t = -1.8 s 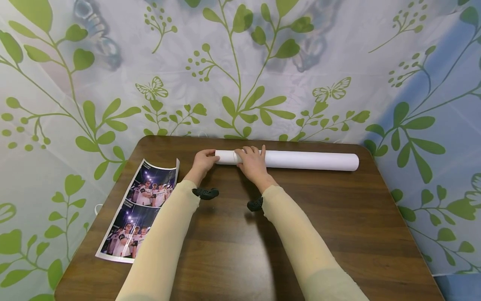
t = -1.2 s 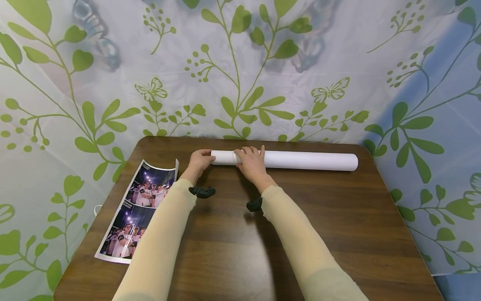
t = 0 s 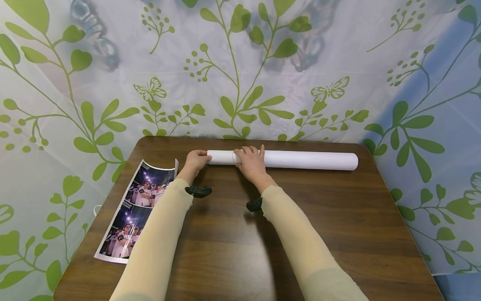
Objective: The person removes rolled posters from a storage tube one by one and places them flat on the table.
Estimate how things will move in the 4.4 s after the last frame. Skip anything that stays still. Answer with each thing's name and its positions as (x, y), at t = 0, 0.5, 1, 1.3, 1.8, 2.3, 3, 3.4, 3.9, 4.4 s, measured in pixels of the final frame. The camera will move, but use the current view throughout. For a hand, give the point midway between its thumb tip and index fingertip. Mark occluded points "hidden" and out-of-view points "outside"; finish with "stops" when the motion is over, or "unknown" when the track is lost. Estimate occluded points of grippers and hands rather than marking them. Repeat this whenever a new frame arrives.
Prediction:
left hand: (212, 156) (211, 156) (208, 156) (207, 155) (205, 156) (203, 155) (201, 155) (201, 153) (196, 150) (193, 150)

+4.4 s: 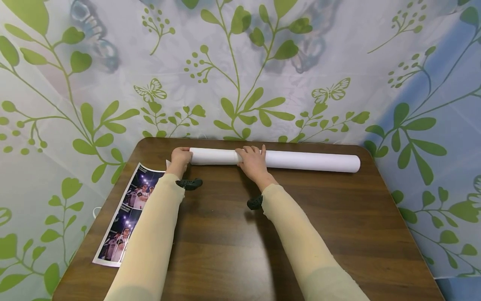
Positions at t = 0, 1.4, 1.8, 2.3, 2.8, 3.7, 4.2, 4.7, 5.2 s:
left hand: (193, 152) (203, 152) (217, 155) (225, 156) (223, 157) (215, 156) (211, 156) (207, 156) (203, 148)

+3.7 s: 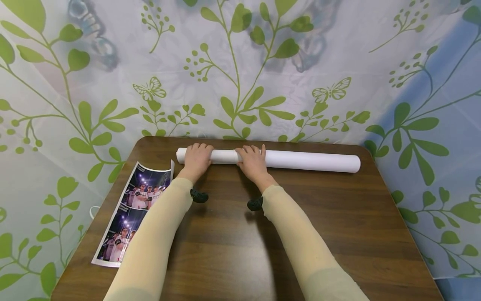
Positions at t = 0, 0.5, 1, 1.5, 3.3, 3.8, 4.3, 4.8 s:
World Champions poster with white back: (212, 156) (210, 156) (207, 156) (203, 156) (202, 155) (196, 155) (190, 154) (189, 151)
left hand: (215, 156) (210, 156) (206, 156) (202, 147) (170, 154) unknown

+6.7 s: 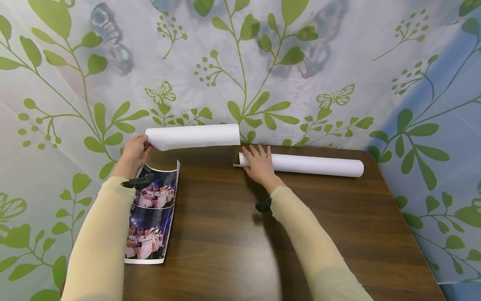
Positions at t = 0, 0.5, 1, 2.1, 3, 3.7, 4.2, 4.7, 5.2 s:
World Champions poster with white back: (193, 136) (196, 137) (210, 140) (235, 163) (237, 176) (237, 173) (238, 175) (240, 180) (238, 181)
left hand: (150, 134) (152, 133) (165, 133) (182, 153) (193, 167) (197, 169) (199, 172) (202, 176) (201, 177)
right hand: (247, 158) (250, 152) (266, 134) (280, 157) (288, 168) (290, 170) (290, 172) stops

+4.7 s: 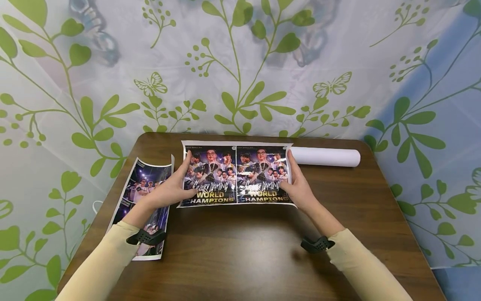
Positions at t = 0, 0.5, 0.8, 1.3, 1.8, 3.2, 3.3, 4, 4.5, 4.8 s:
World Champions poster with white back: (236, 174) (235, 175) (236, 175) (239, 178) (240, 192) (235, 203) (235, 203) (235, 208) stops
left hand: (197, 170) (197, 172) (198, 172) (199, 173) (204, 192) (202, 206) (202, 206) (207, 207) stops
right hand: (288, 167) (288, 165) (287, 166) (286, 168) (286, 185) (274, 203) (274, 203) (271, 209) stops

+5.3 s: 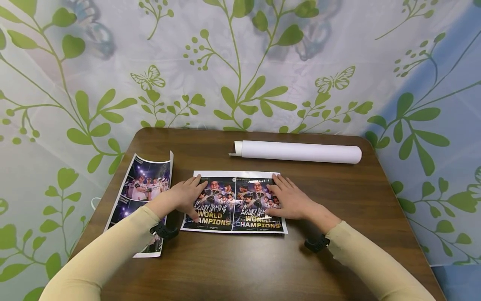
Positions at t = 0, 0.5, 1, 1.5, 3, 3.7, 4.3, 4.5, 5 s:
right hand: (270, 198) (270, 196) (270, 197) (269, 201) (270, 218) unknown

